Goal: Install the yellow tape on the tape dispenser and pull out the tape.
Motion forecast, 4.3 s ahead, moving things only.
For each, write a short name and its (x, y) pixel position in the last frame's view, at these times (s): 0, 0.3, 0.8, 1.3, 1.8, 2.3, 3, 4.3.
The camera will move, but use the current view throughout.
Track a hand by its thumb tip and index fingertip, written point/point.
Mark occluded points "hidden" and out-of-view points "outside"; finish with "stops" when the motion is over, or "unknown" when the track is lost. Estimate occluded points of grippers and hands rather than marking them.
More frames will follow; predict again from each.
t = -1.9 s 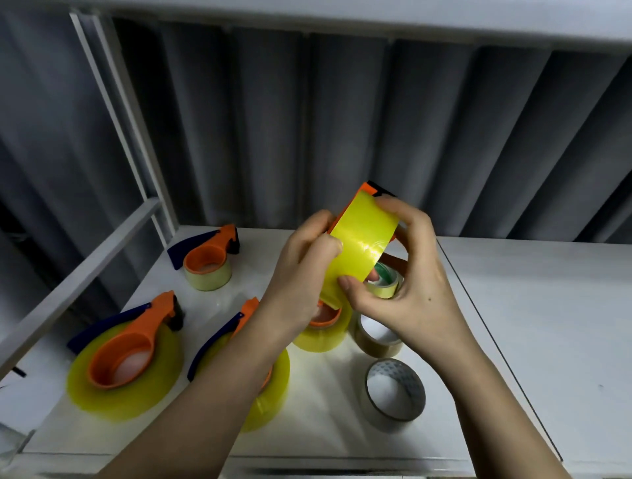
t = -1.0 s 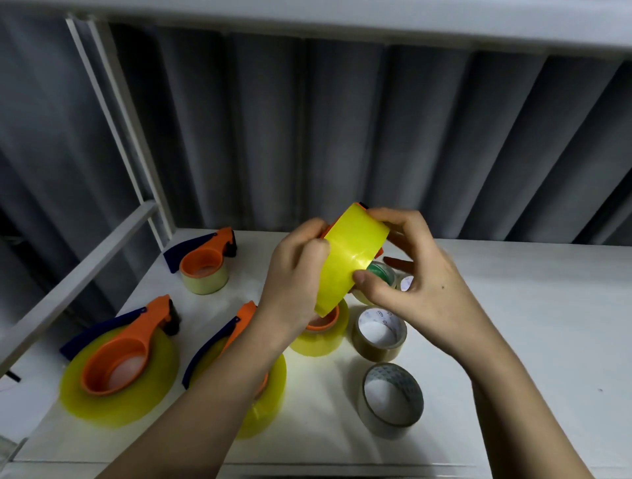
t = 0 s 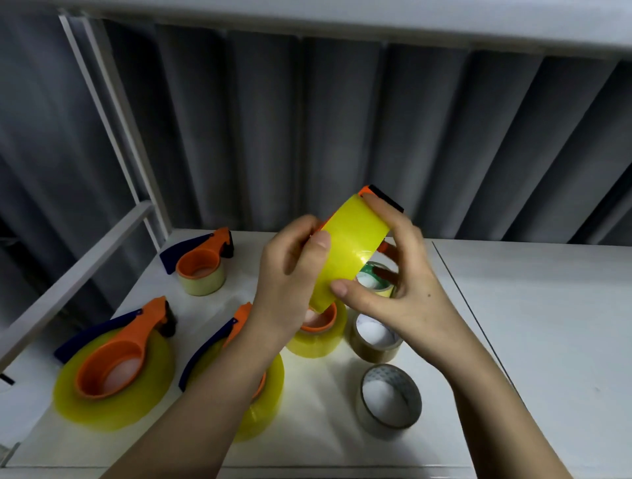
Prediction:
orange and blue tape dispenser: (363, 194) (370, 195) (362, 192) (358, 191) (337, 218) (340, 215) (341, 216) (320, 226)
left hand: (332, 230)/(323, 249) (359, 273)/(356, 232) (348, 243)/(354, 232) (340, 239)/(361, 211) (341, 245)/(361, 235) (342, 242)/(363, 228) (334, 247)/(363, 234) (340, 266)/(340, 246)
right hand: (335, 292)/(361, 196) (340, 287)/(380, 197) (328, 298)/(376, 197) (328, 303)/(372, 203) (340, 298)/(381, 201) (340, 297)/(382, 200) (342, 299)/(383, 201) (337, 292)/(352, 257)

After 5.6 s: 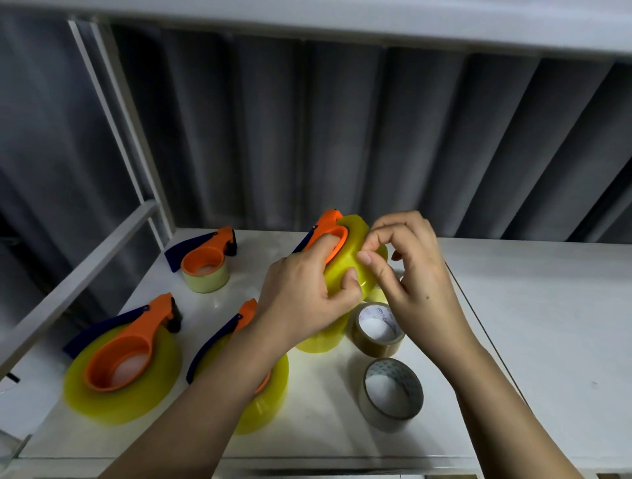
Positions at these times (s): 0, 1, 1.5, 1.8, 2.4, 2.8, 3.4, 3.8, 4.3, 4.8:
large yellow tape roll: (348, 259) (349, 269) (347, 273) (347, 274) (347, 270) (393, 266) (378, 286) (372, 282) (372, 254) (360, 264)
orange and blue tape dispenser: (326, 234) (335, 251) (329, 257) (330, 257) (319, 268) (299, 251) (321, 257) (327, 261) (331, 243) (331, 250)
left hand: (355, 263)/(344, 234) (373, 269)/(358, 255) (370, 269)/(352, 268) (369, 264)/(359, 264) (316, 239)/(362, 249) (287, 221)/(303, 222) (352, 259)/(350, 235) (375, 281)/(363, 245) (376, 269)/(338, 222) (345, 230)/(338, 219)
right hand: (360, 246)/(363, 247) (375, 239)/(376, 246) (363, 240)/(361, 242) (367, 239)/(359, 237) (333, 287)/(373, 226) (417, 255)/(381, 237) (399, 229)/(383, 255) (399, 231)/(386, 245) (375, 257)/(371, 222) (370, 265)/(337, 245)

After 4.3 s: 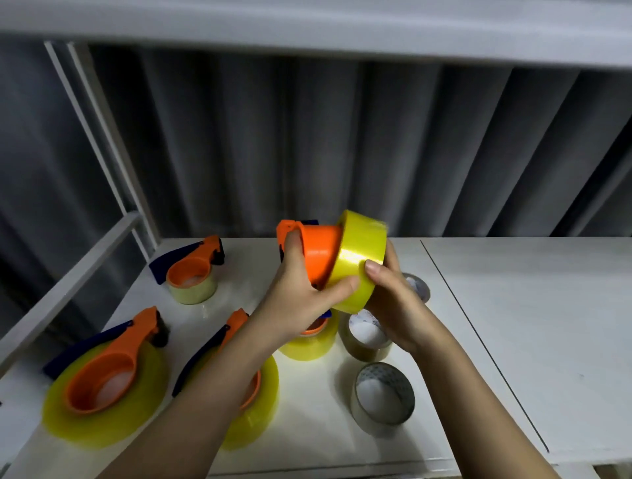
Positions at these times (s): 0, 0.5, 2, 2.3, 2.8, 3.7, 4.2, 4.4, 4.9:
large yellow tape roll: (357, 260) (344, 271) (341, 277) (343, 294) (345, 305) (345, 301) (342, 302) (341, 305) (341, 300)
orange and blue tape dispenser: (314, 251) (315, 258) (316, 257) (323, 266) (328, 276) (326, 272) (327, 274) (326, 277) (322, 276)
left hand: (360, 275)/(321, 229) (327, 238)/(321, 226) (341, 280)/(335, 262) (349, 295)/(337, 282) (365, 324)/(356, 290) (363, 316)/(349, 286) (368, 320)/(341, 294) (365, 317)/(345, 294) (362, 315)/(344, 290)
right hand: (358, 264)/(355, 227) (351, 273)/(321, 251) (357, 277)/(347, 242) (360, 264)/(345, 254) (356, 270)/(349, 272) (358, 258)/(352, 263) (351, 283)/(342, 278) (350, 281)/(340, 282) (361, 256)/(344, 264)

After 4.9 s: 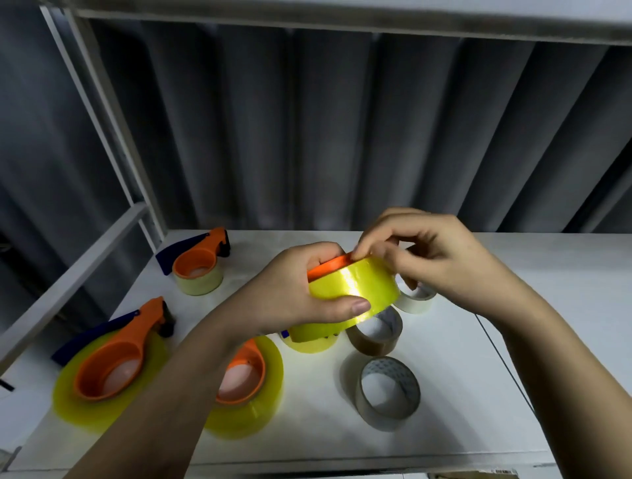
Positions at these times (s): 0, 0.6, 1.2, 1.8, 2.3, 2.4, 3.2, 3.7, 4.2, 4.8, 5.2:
large yellow tape roll: (348, 291) (341, 272) (337, 265) (350, 269) (354, 279) (356, 282) (354, 296) (345, 296) (347, 299) (344, 290) (351, 298)
orange and blue tape dispenser: (329, 267) (325, 247) (319, 243) (326, 248) (334, 253) (336, 257) (337, 265) (331, 267) (333, 269) (329, 263) (333, 268)
left hand: (370, 307)/(351, 282) (367, 303)/(357, 246) (364, 294)/(348, 245) (374, 299)/(356, 243) (385, 313)/(367, 252) (388, 321)/(371, 262) (385, 323)/(355, 287) (379, 317)/(351, 284) (376, 321)/(347, 284) (372, 315)/(348, 279) (374, 324)/(354, 288)
right hand: (369, 247)/(352, 255) (361, 254)/(376, 262) (355, 268)/(371, 252) (388, 240)/(387, 244) (400, 255)/(379, 250) (406, 254)/(367, 256) (363, 267)/(351, 264) (356, 257)/(346, 265) (356, 271)/(343, 273) (350, 279)/(347, 260) (366, 275)/(356, 267)

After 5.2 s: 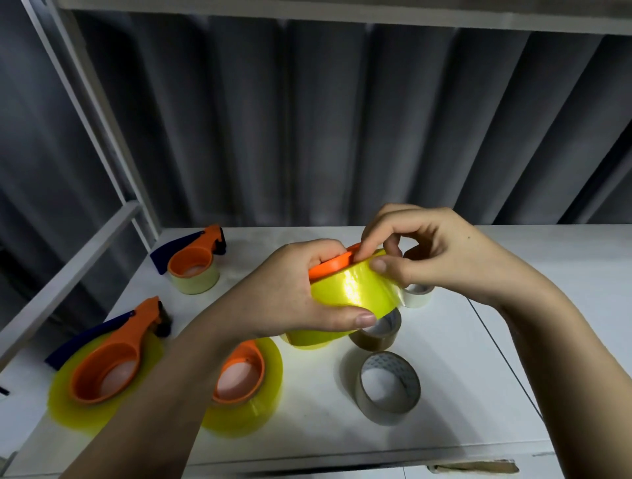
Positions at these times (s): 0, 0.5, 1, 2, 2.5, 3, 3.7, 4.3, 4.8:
large yellow tape roll: (351, 294) (350, 294) (352, 296) (351, 298) (347, 298) (342, 294) (339, 257) (334, 255) (329, 252)
orange and blue tape dispenser: (332, 265) (328, 266) (329, 268) (328, 272) (326, 271) (322, 266) (304, 225) (293, 226) (286, 224)
left hand: (375, 321)/(353, 284) (376, 316)/(347, 285) (378, 319)/(345, 281) (376, 320)/(345, 284) (375, 320)/(348, 283) (369, 316)/(340, 278) (374, 287)/(334, 241) (373, 282)/(331, 243) (367, 273)/(321, 242)
right hand: (365, 271)/(355, 263) (373, 268)/(350, 266) (369, 272)/(352, 272) (375, 265)/(346, 271) (354, 272)/(346, 275) (353, 267)/(339, 267) (355, 240)/(359, 234) (354, 247)/(352, 218) (360, 237)/(351, 219)

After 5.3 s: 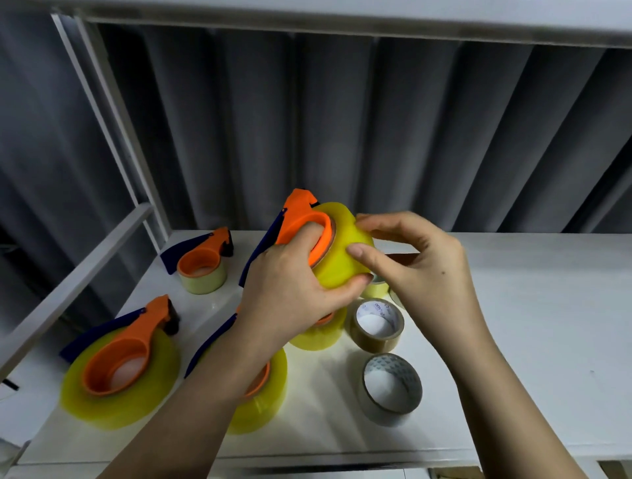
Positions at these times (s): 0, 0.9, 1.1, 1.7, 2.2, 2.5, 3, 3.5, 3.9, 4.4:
large yellow tape roll: (336, 249) (340, 254) (345, 258) (337, 250) (336, 257) (333, 250) (330, 254) (334, 260) stops
orange and blue tape dispenser: (298, 226) (300, 229) (302, 229) (297, 225) (296, 231) (297, 225) (292, 229) (294, 236) stops
left hand: (372, 273)/(333, 243) (376, 281)/(336, 247) (380, 284)/(337, 250) (371, 275)/(331, 248) (368, 281)/(330, 243) (369, 274)/(329, 245) (363, 279)/(325, 253) (372, 288)/(328, 253) (366, 287)/(325, 259) (363, 290)/(323, 261)
right hand: (351, 243)/(356, 228) (354, 241)/(362, 236) (379, 240)/(371, 236) (352, 244)/(361, 239) (361, 236)/(360, 236) (354, 242)/(356, 239) (353, 246)/(359, 246) (351, 256)/(358, 251) (357, 256)/(360, 259) (357, 253)/(362, 252)

